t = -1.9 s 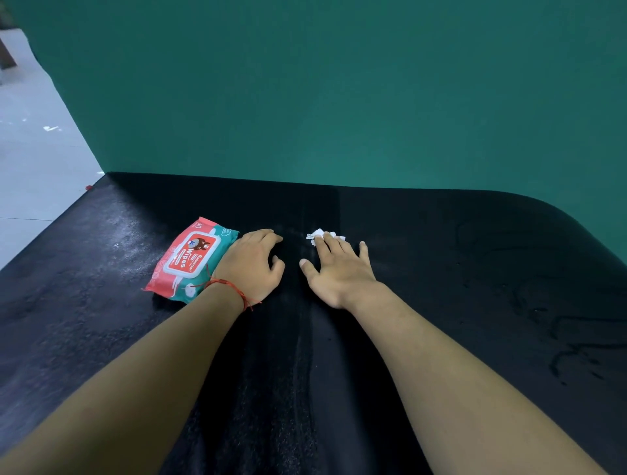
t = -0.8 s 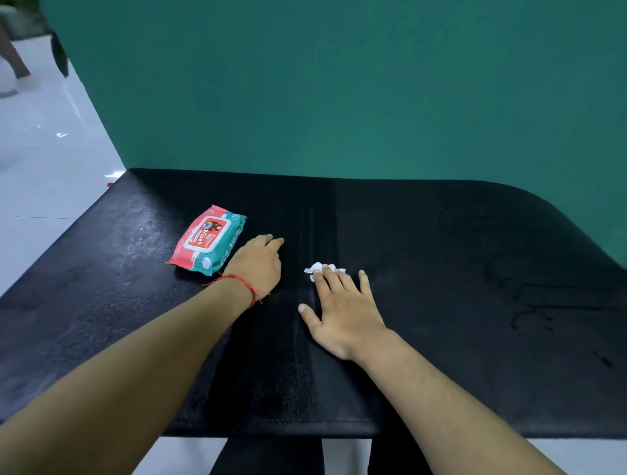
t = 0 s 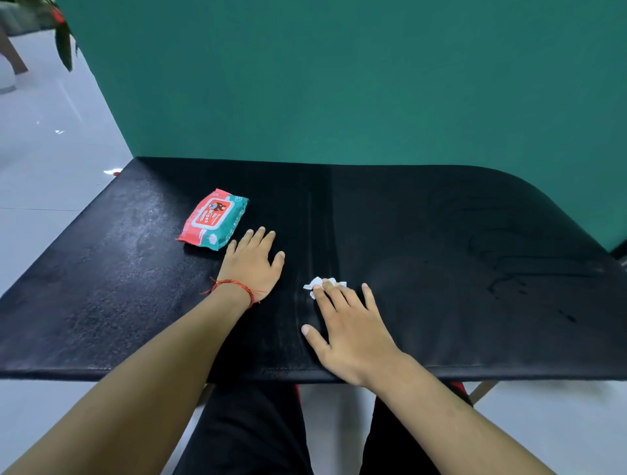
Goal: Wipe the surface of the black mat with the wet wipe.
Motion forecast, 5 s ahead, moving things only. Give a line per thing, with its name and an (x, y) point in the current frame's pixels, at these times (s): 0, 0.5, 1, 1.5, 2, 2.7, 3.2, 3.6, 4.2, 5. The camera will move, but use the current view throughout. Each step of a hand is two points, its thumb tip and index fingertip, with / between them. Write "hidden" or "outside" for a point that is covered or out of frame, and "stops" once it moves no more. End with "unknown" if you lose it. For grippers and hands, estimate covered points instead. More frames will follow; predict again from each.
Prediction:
white wet wipe: (323, 286) (327, 323) (326, 362) (315, 327) (316, 283) (313, 247) (310, 226) (310, 210) (309, 189) (312, 165)
right hand: (306, 323)/(318, 286) (309, 377)/(320, 326) (306, 435)/(318, 371) (288, 378)/(302, 322) (284, 317)/(303, 279) (284, 270)/(301, 244) (285, 240)/(301, 223) (285, 222)/(302, 208) (284, 198)/(301, 187) (291, 173)/(305, 164)

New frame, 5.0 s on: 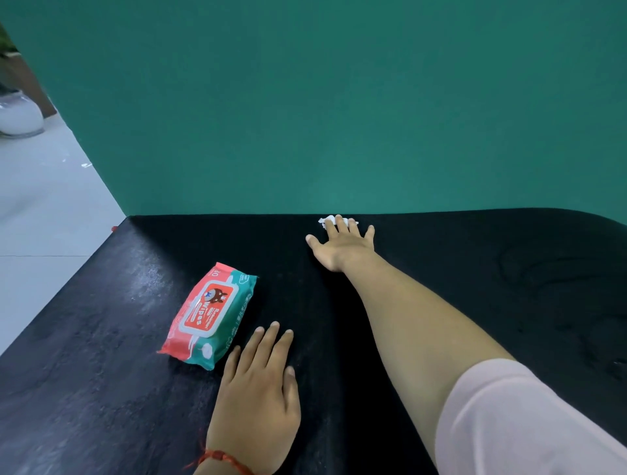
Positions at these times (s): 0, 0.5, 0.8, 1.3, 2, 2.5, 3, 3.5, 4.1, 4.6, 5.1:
white wet wipe: (337, 221) (363, 215) (367, 218) (365, 223) (367, 218) (365, 224) (370, 240) (374, 254) (378, 269) (382, 279) (372, 248)
right hand: (311, 234)/(328, 218) (343, 227)/(356, 212) (345, 231)/(360, 216) (359, 237)/(369, 213) (365, 233)/(368, 216) (367, 240)/(368, 225) (370, 258)/(370, 243) (377, 278)/(372, 255) (380, 294)/(373, 268) (378, 307)/(376, 276) (362, 267)/(370, 244)

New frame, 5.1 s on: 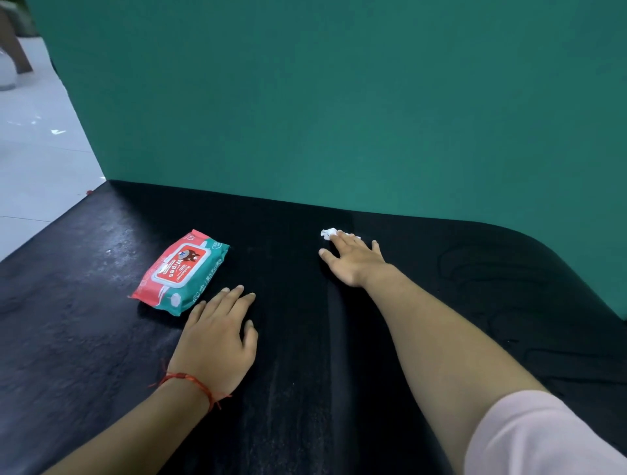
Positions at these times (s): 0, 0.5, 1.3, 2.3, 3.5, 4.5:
white wet wipe: (334, 234) (331, 221) (333, 255) (335, 294) (337, 316) (337, 291)
right hand: (323, 249)/(334, 232) (330, 235)/(331, 223) (330, 276)/(330, 255) (334, 322)/(332, 293) (323, 345)/(335, 308) (347, 321)/(334, 292)

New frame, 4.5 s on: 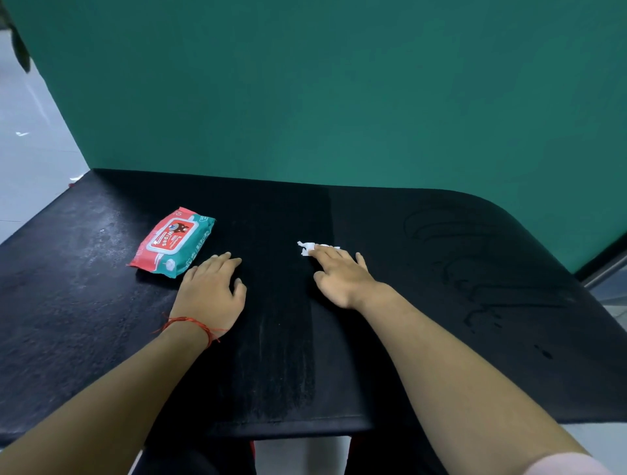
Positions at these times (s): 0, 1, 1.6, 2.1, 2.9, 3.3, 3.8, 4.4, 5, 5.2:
white wet wipe: (313, 249) (323, 305) (325, 336) (319, 301) (323, 336) (326, 365) (327, 411) (325, 322) (323, 330) (322, 363)
right hand: (323, 272)/(311, 251) (331, 341)/(316, 306) (337, 382)/(319, 337) (310, 330)/(315, 296) (310, 381)/(314, 335) (313, 420)/(314, 365) outside/(315, 412) (308, 359)/(324, 313) (309, 371)/(315, 326) (310, 419)/(315, 358)

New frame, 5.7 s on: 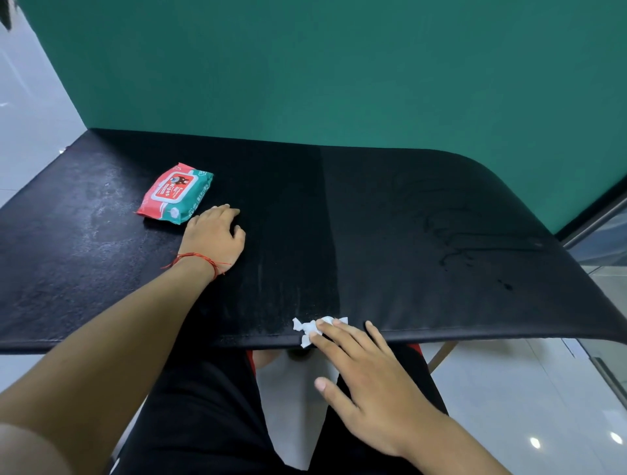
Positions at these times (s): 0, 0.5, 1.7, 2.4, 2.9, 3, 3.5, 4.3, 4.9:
white wet wipe: (316, 328) (267, 328) (273, 282) (223, 277) (275, 319) (283, 320) (228, 317) (246, 333) (249, 342)
pink and teal wet wipes pack: (175, 193) (175, 193) (175, 193) (175, 193) (175, 193) (175, 193) (175, 193) (101, 186) (212, 196)
black mat: (287, 222) (287, 222) (287, 222) (287, 222) (287, 222) (287, 222) (259, 220) (221, 223) (223, 224)
left hand: (238, 227)/(235, 210) (237, 227)/(235, 211) (233, 226)/(236, 208) (222, 224)/(238, 212) (227, 228)/(239, 212) (233, 229)/(239, 210) (201, 225)/(204, 204) (131, 214)/(98, 186) (223, 223)/(213, 201)
right hand: (320, 375)/(311, 329) (270, 387)/(259, 330) (259, 318)/(266, 278) (215, 314)/(214, 283) (279, 368)/(272, 323) (283, 369)/(277, 324) (222, 374)/(220, 319) (230, 388)/(242, 342) (231, 408)/(242, 352)

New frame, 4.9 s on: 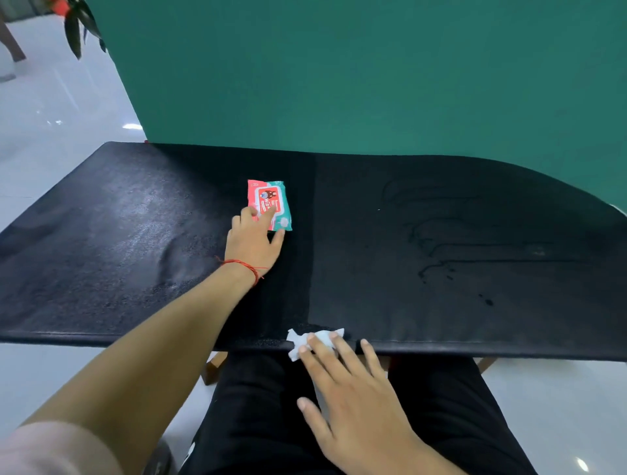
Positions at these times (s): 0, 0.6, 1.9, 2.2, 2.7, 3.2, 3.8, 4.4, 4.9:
white wet wipe: (313, 341) (314, 338) (320, 258) (323, 243) (323, 224) (321, 209) (321, 189) (320, 172) (319, 157)
pink and teal wet wipes pack: (268, 205) (278, 209) (280, 190) (285, 187) (295, 175) (295, 151) (300, 109) (302, 94) (295, 98)
left hand: (279, 230)/(269, 209) (275, 236)/(266, 210) (271, 237)/(266, 210) (272, 237)/(265, 210) (273, 238)/(266, 211) (277, 235)/(264, 206) (281, 216)/(266, 186) stops
right hand: (302, 401)/(307, 350) (313, 392)/(315, 346) (299, 281)/(313, 253) (310, 265)/(316, 239) (313, 241)/(317, 220) (310, 224)/(316, 205) (307, 204)/(316, 188) (306, 184)/(315, 170) (306, 168)/(312, 157)

